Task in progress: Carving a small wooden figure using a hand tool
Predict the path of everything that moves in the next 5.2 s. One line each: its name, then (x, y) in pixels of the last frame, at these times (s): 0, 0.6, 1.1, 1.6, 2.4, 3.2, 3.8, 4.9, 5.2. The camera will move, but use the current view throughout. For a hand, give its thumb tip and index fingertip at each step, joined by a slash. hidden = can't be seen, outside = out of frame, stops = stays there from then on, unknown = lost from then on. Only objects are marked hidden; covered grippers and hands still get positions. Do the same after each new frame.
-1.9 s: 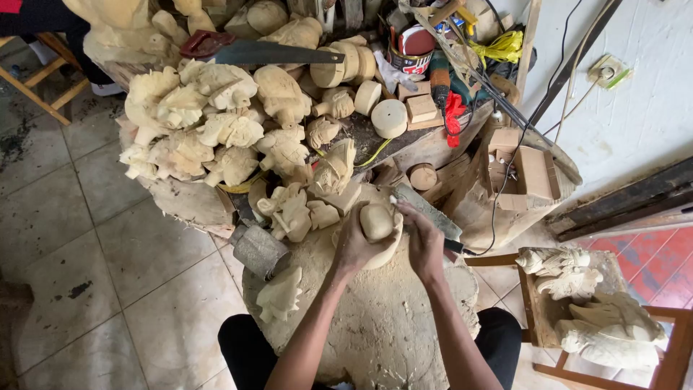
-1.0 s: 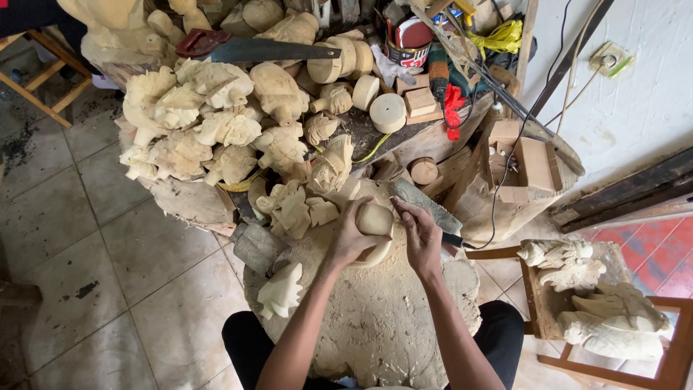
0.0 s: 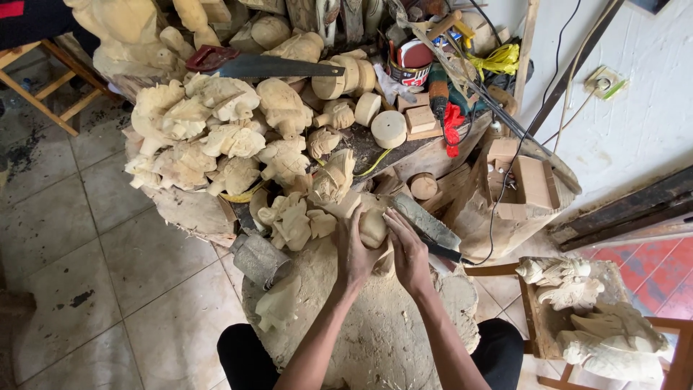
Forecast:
left hand: (390, 242)/(362, 205) (393, 251)/(384, 203) (396, 247)/(376, 203) stops
right hand: (391, 232)/(383, 217) (399, 228)/(394, 210) (399, 229)/(392, 211) (400, 228)/(391, 209) (400, 232)/(389, 213) (401, 227)/(390, 211) stops

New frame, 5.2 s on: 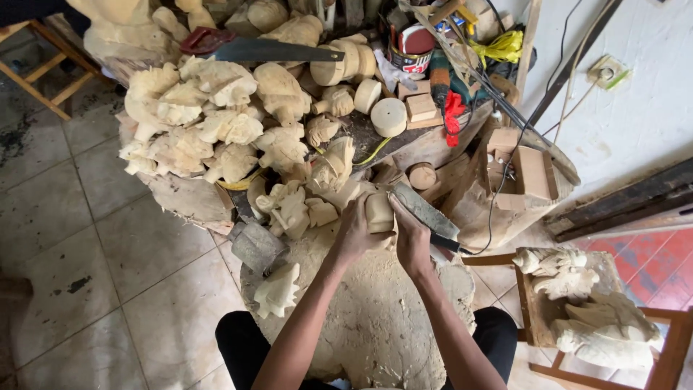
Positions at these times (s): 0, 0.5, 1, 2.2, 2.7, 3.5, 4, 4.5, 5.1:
right hand: (401, 215)/(388, 200) (398, 216)/(383, 201) (401, 216)/(389, 199) (401, 215)/(390, 198) (399, 213)/(389, 199) (398, 223)/(391, 205) (407, 225)/(397, 207) (402, 226)/(390, 208) (377, 219)/(368, 204)

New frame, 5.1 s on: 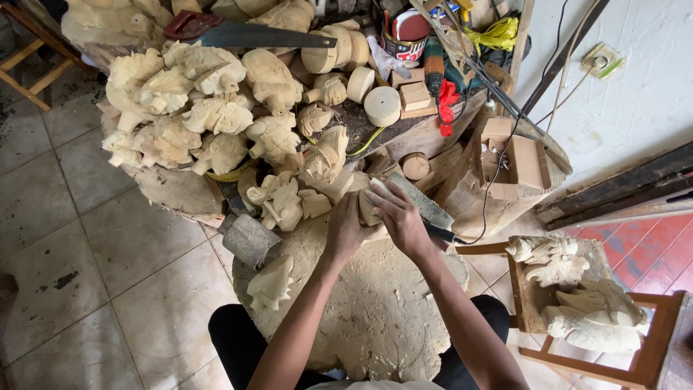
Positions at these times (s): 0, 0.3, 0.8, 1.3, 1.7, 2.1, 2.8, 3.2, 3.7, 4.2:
right hand: (373, 209)/(363, 193) (372, 211)/(361, 201) (375, 210)/(366, 201) (386, 196)/(375, 188) (376, 206)/(367, 199) (374, 210)/(367, 202) (368, 214)/(360, 207) (384, 200)/(373, 192) stops

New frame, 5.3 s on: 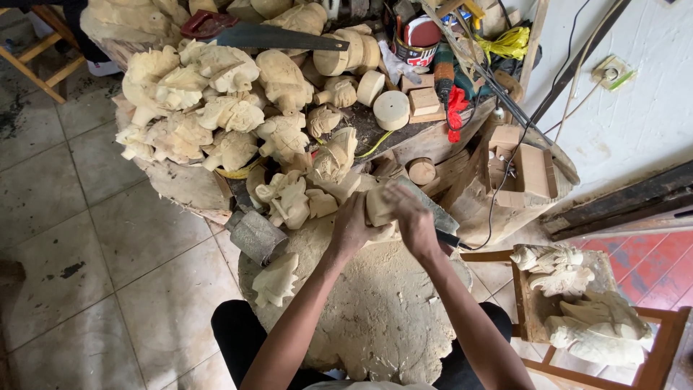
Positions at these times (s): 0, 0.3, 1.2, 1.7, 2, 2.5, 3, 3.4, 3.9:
pale wooden figure with rounded head: (379, 213) (376, 216) (375, 219) (377, 213) (380, 213) (382, 213) (379, 223) (371, 224) (372, 230)
small folded sandpaper scrap: hidden hidden hidden hidden hidden hidden (400, 200) (385, 190) hidden
left hand: (388, 229)/(372, 196) (385, 229)/(373, 195) (385, 227)/(373, 198) (385, 229)/(372, 195) (390, 228)/(373, 194) (391, 230)/(373, 195) (396, 223)/(362, 174) (392, 219)/(373, 174) (381, 210)/(370, 184)
right hand: (393, 203)/(382, 195) (376, 215)/(368, 210) (368, 216)/(362, 210) (380, 210)/(372, 205) (393, 196)/(387, 189) (397, 208)/(392, 198) (408, 207)/(398, 200) (388, 208)/(383, 189) (396, 232)/(386, 218)

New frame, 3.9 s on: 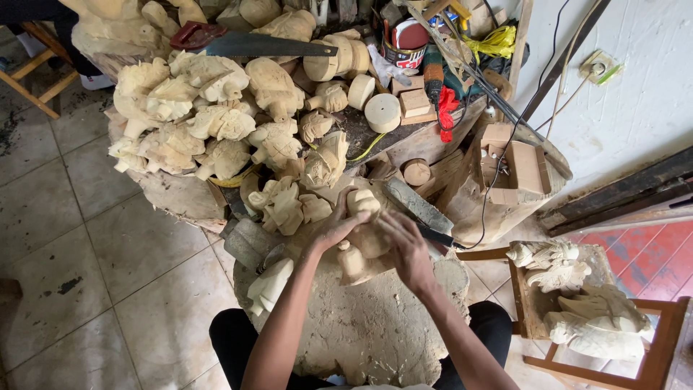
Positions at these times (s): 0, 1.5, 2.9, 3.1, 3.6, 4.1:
left hand: (373, 213)/(361, 187) (365, 191)/(349, 185) (362, 200)/(360, 200) (358, 200)/(357, 199) stops
right hand: (389, 234)/(378, 221) (377, 236)/(370, 221) (384, 230)/(376, 218) (383, 232)/(375, 220) (370, 238)/(369, 226) (376, 242)/(367, 232)

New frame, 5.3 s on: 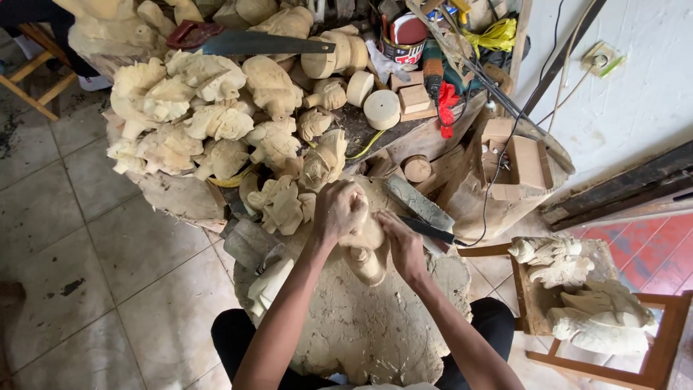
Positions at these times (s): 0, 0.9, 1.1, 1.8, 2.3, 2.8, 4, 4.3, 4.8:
pale wooden figure with rounded head: (365, 235) (357, 237) (357, 233) (375, 239) (374, 227) (370, 232) (371, 228) (365, 226) (359, 221)
small folded sandpaper scrap: hidden (367, 229) (371, 224) (385, 204) hidden hidden (429, 298) stops
black corded rotary carving tool: (429, 231) (429, 231) (429, 231) (429, 231) (429, 231) (429, 231) (416, 226) (417, 229) (415, 217)
left hand: (360, 199)/(360, 197) (356, 199)/(354, 199) (352, 196)/(353, 193) (386, 239)/(375, 209) (391, 228)/(368, 208) (393, 237)/(379, 211) (383, 232)/(369, 201) (376, 228)/(362, 197) (370, 221)/(353, 193)
right hand: (385, 228)/(378, 217) (372, 238)/(365, 224) (373, 238)/(365, 227) (397, 211)/(385, 204) (382, 217)/(373, 204) (371, 229)/(358, 214) (423, 229)/(418, 226) (422, 231)/(417, 222) (427, 233)/(424, 212)

